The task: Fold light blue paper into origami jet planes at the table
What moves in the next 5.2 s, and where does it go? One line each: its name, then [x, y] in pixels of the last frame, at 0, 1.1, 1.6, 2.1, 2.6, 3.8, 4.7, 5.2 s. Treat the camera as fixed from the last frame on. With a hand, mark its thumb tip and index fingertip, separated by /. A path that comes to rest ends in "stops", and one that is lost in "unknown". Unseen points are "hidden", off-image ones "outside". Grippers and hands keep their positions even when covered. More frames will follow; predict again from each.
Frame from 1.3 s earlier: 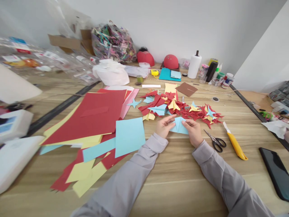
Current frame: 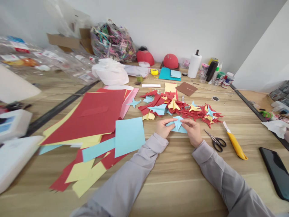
right hand: [181, 124]/[181, 122] [180, 123]/[182, 124] [181, 122]/[182, 123] [181, 122]/[183, 126] [181, 121]/[184, 125] [182, 121]/[185, 121] [181, 121]/[184, 127] [181, 122]/[183, 128]

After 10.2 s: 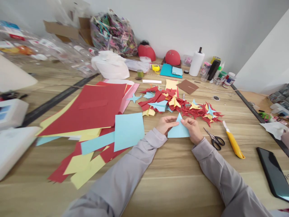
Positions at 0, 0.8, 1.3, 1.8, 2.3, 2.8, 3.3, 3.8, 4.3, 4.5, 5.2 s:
light blue folded paper plane: [179, 128] [181, 122] [182, 125] [183, 121] [182, 122] [181, 121] [180, 121] [181, 122] [181, 122] [181, 122] [183, 121]
left hand: [181, 124]/[179, 119] [178, 121]/[175, 117] [179, 123]/[177, 120] [181, 125]/[178, 119] [182, 128]/[179, 118] [181, 124]/[178, 119] [180, 122]/[176, 122] [179, 120]/[177, 118] [180, 120]/[177, 118] [180, 120]/[177, 118] [176, 116]/[174, 115]
right hand: [181, 120]/[186, 126] [181, 121]/[182, 120] [179, 123]/[180, 120] [182, 122]/[182, 122] stops

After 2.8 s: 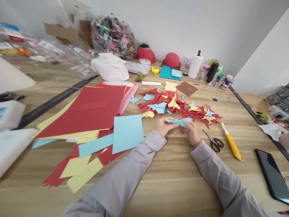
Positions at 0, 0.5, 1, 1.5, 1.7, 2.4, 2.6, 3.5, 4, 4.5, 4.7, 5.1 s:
left hand: [180, 126]/[177, 121] [179, 124]/[175, 124] [178, 122]/[176, 120] [179, 122]/[176, 120] [179, 122]/[176, 120] [176, 118]/[174, 117] [174, 115]/[173, 114] [173, 116]/[171, 114] [173, 115]/[171, 115] [173, 116]/[170, 115] [176, 119]/[174, 115] [178, 122]/[175, 118]
right hand: [184, 121]/[180, 125] [180, 122]/[181, 124] stops

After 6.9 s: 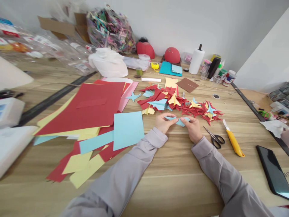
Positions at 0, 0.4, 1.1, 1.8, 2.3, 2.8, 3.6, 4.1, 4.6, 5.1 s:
left hand: [180, 120]/[176, 117] [180, 119]/[176, 117] [180, 119]/[176, 117] [180, 121]/[176, 118] [179, 118]/[173, 111] [179, 119]/[175, 114] [182, 123]/[178, 117] [183, 125]/[180, 117] [184, 126]/[181, 121] [184, 128]/[182, 123]

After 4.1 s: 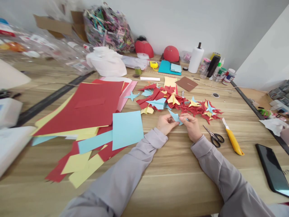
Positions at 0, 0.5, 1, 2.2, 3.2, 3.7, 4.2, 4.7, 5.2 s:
light blue folded paper plane: [177, 118] [178, 117] [178, 118] [181, 123] [183, 124] [186, 122] [186, 121] [185, 122] [182, 124]
left hand: [182, 124]/[180, 116] [183, 125]/[181, 120] [184, 127]/[181, 122] [180, 123]/[177, 127] [181, 124]/[179, 129] [181, 125]/[181, 130] [180, 125]/[181, 130] [180, 123]/[180, 126] [181, 122]/[181, 124]
right hand: [180, 118]/[180, 120] [181, 117]/[181, 119] [181, 118]/[181, 119] [179, 118]/[180, 116] [181, 117]/[183, 121] [185, 114]/[186, 118] [187, 113]/[187, 117] [186, 113]/[187, 118] [179, 119]/[181, 122]

